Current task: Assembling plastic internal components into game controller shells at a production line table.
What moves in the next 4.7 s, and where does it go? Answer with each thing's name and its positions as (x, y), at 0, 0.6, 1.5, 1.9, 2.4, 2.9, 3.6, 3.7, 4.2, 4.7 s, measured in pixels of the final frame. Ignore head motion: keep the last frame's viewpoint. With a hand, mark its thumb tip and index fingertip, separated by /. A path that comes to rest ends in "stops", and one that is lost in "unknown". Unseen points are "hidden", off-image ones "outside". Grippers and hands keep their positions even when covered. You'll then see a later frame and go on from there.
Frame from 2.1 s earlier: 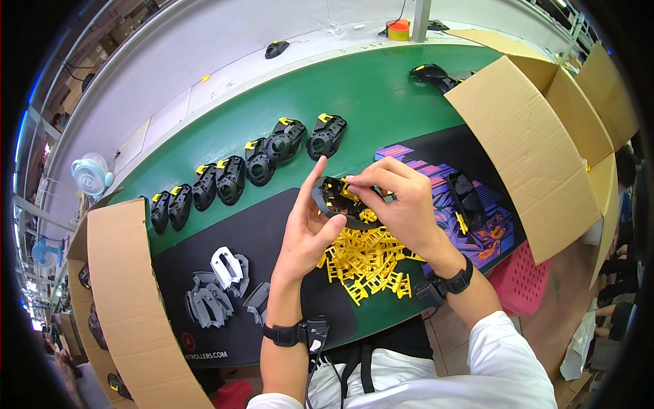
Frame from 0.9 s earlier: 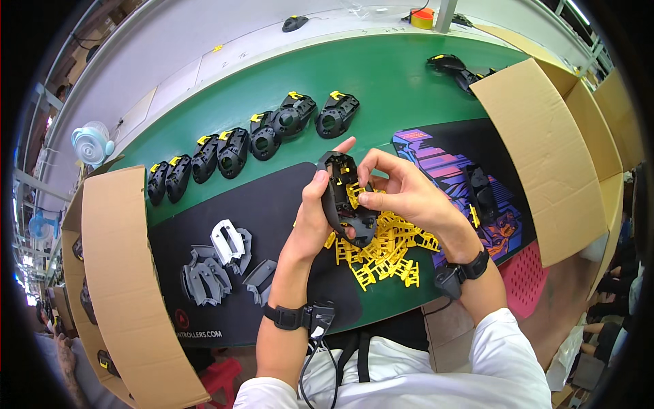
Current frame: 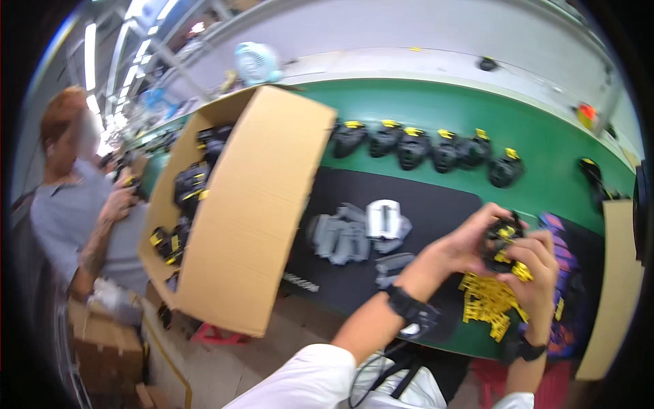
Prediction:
black plastic shell: (501, 241) (495, 221) (517, 179) (523, 166) stops
black plastic shell: (591, 172) (591, 172) (591, 172) (585, 150) (527, 227) (509, 240) (499, 243) (497, 240) (498, 240) (485, 238)
yellow plastic clip: hidden hidden (552, 220) (578, 212) (534, 229) (510, 227) (502, 235) (500, 235) (500, 237) (493, 231)
left hand: (503, 212)/(524, 225) (491, 186)/(510, 197) (571, 164)/(571, 143) (579, 144)/(571, 133) (512, 250)/(517, 201) (504, 252)/(505, 212) (491, 234)/(496, 207) (489, 215)/(493, 199) (489, 198)/(505, 202) (477, 195)/(505, 219)
right hand: (492, 280)/(511, 254) (495, 265)/(511, 240) (555, 225)/(557, 215) (576, 215)/(583, 213) (541, 230)/(547, 223) (520, 233)/(524, 227) (510, 236)/(514, 233) (514, 232)/(516, 229) (505, 237)/(510, 216) (481, 275)/(495, 250)

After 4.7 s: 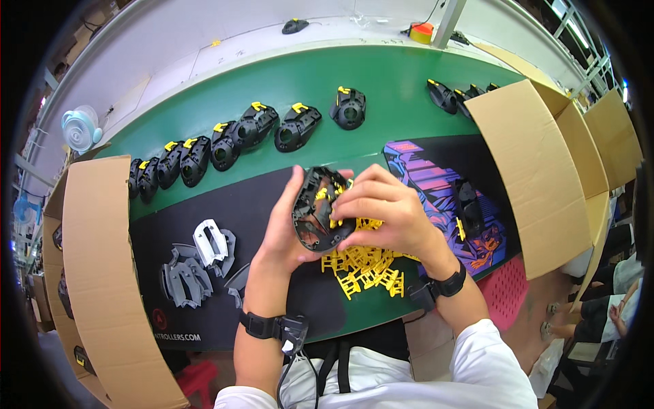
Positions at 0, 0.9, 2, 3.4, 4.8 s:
black plastic shell: (322, 209) (378, 99) hidden (381, 93) (381, 93)
black plastic shell: (441, 96) (441, 96) (416, 90) (346, 184) (401, 92)
yellow plastic clip: hidden (359, 190) (445, 120) (347, 183) hidden
left hand: (296, 164)/(346, 173) (390, 100)/(364, 76) (417, 98)/(396, 92) (323, 176)/(327, 140) (402, 79)/(373, 54)
right hand: (342, 246)/(342, 214) (370, 195)/(370, 183) (455, 124)/(448, 108) (358, 181)/(351, 173) (360, 188)/(362, 173)

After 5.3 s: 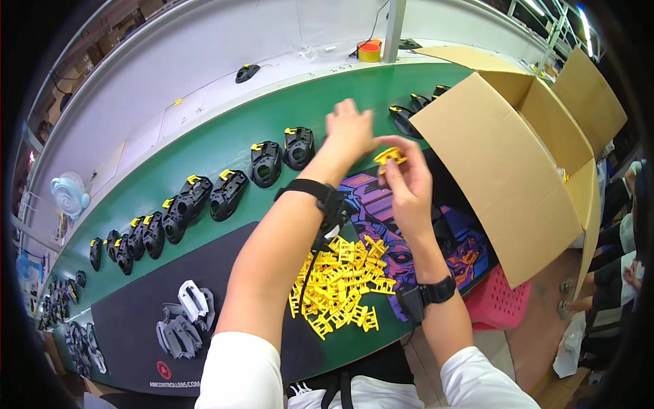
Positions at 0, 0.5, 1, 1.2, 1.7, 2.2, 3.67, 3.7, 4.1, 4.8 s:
black plastic shell: (351, 137) (370, 132) (323, 144) (323, 144) (323, 144) (323, 142) (278, 160) stops
black plastic shell: (404, 121) (404, 121) (404, 121) (391, 114) (393, 130) (393, 130) (247, 247) (251, 251) (277, 258) (263, 263)
yellow plastic clip: (389, 157) (407, 151) (411, 145) (424, 147) (408, 148) (395, 151) (280, 248) (280, 251) (284, 246) (276, 251)
left hand: (374, 141)/(363, 116) (370, 126)/(367, 108) (351, 127)/(360, 105) (403, 142)/(410, 129) (378, 130)/(365, 111) (308, 162)/(312, 131) (236, 247)/(251, 221) (234, 258)/(247, 226) (282, 278)/(260, 222) (256, 269)/(257, 218)
right hand: (385, 161)/(383, 144) (407, 152)/(409, 136) (410, 148)/(414, 131) (427, 149)/(430, 135) (410, 151)/(410, 139) (395, 152)/(396, 142) (295, 242)/(294, 228) (287, 249)/(287, 234) (295, 245)/(294, 234) (291, 240)/(284, 217)

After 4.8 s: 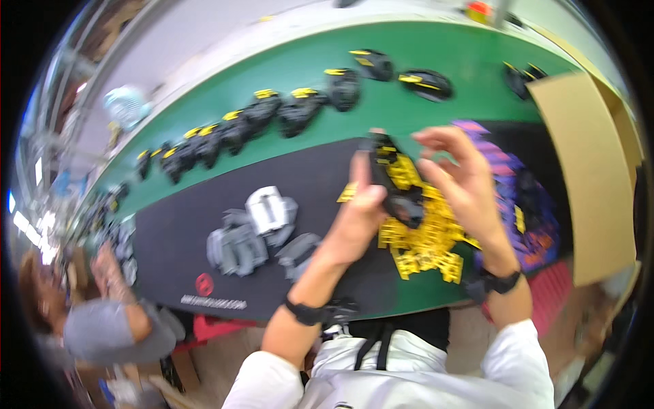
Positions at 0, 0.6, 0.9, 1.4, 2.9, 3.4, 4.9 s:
black plastic shell: (394, 179) (418, 182) (378, 198) (371, 195) (390, 169) (482, 68) (438, 69)
black plastic shell: (516, 80) (516, 80) (516, 80) (516, 80) (516, 80) (516, 80) (432, 124)
yellow plastic clip: (403, 172) (396, 186) (391, 195) (385, 183) (398, 167) hidden hidden
left hand: (383, 183)/(383, 134) (406, 173)/(410, 142) (348, 164)/(394, 153) (337, 161)/(398, 168) (366, 133)/(416, 151) (502, 79)/(465, 43) (382, 124)/(431, 113)
right hand: (422, 165)/(421, 139) (432, 185)/(434, 168) (397, 228)/(404, 199) (386, 246)/(394, 212) (401, 217)/(410, 188) (462, 192)/(458, 170) (472, 170)/(467, 158)

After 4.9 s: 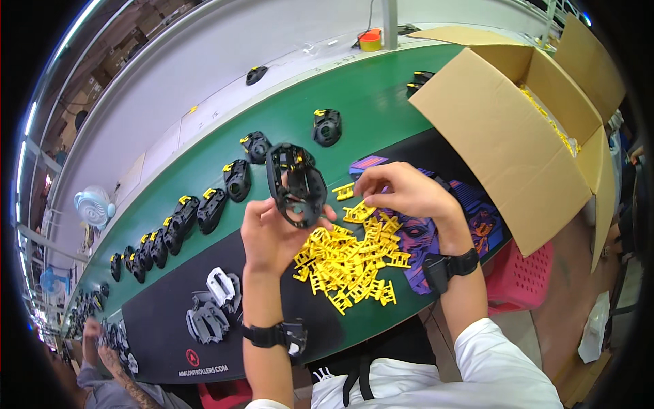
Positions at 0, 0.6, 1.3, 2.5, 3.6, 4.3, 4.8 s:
black plastic shell: (296, 185) (302, 212) (313, 216) (290, 234) (319, 139) stops
black plastic shell: (418, 87) (418, 87) (418, 87) (418, 87) (418, 87) (363, 114) (307, 204)
yellow plastic clip: (359, 212) (323, 210) (317, 206) (298, 234) hidden hidden hidden
yellow plastic clip: hidden hidden hidden hidden (392, 158) (392, 139) (319, 199)
left hand: (268, 197)/(308, 173) (303, 227)/(292, 189) (316, 229)/(289, 185) (265, 216)/(303, 214) (396, 116)/(397, 95) (365, 94)/(365, 99) (315, 234)/(288, 173)
right hand: (368, 202)/(362, 194) (329, 205)/(329, 196) (329, 197)/(324, 190) (311, 267)/(307, 244) (391, 147)/(395, 152) (395, 132)/(393, 128) (328, 201)/(323, 187)

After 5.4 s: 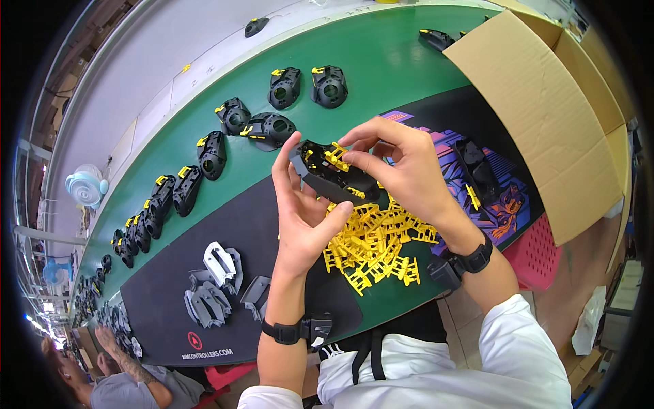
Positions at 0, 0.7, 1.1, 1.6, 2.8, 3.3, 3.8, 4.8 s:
black plastic shell: (333, 174) (332, 175) (328, 186) (325, 190) (300, 153) (348, 90) stops
black plastic shell: (436, 40) (436, 40) (436, 40) (436, 40) (436, 40) (436, 40) (436, 49) (360, 141)
yellow plastic clip: (336, 156) (333, 165) (339, 184) (335, 189) (310, 158) hidden hidden hidden
yellow plastic clip: hidden hidden hidden hidden hidden (367, 172) (419, 109) (361, 140)
left hand: (350, 205)/(296, 133) (345, 203)/(295, 134) (306, 175)/(313, 139) (292, 169)/(331, 142) (290, 140)/(296, 129) (366, 93)/(333, 74) (427, 66)/(435, 45) (296, 139)/(317, 119)
right hand: (352, 157)/(347, 146) (349, 159)/(343, 150) (342, 179)/(337, 166) (338, 193)/(338, 179) (375, 163)/(366, 145) (368, 179)/(367, 165) (413, 112)/(418, 109) (369, 141)/(367, 133)

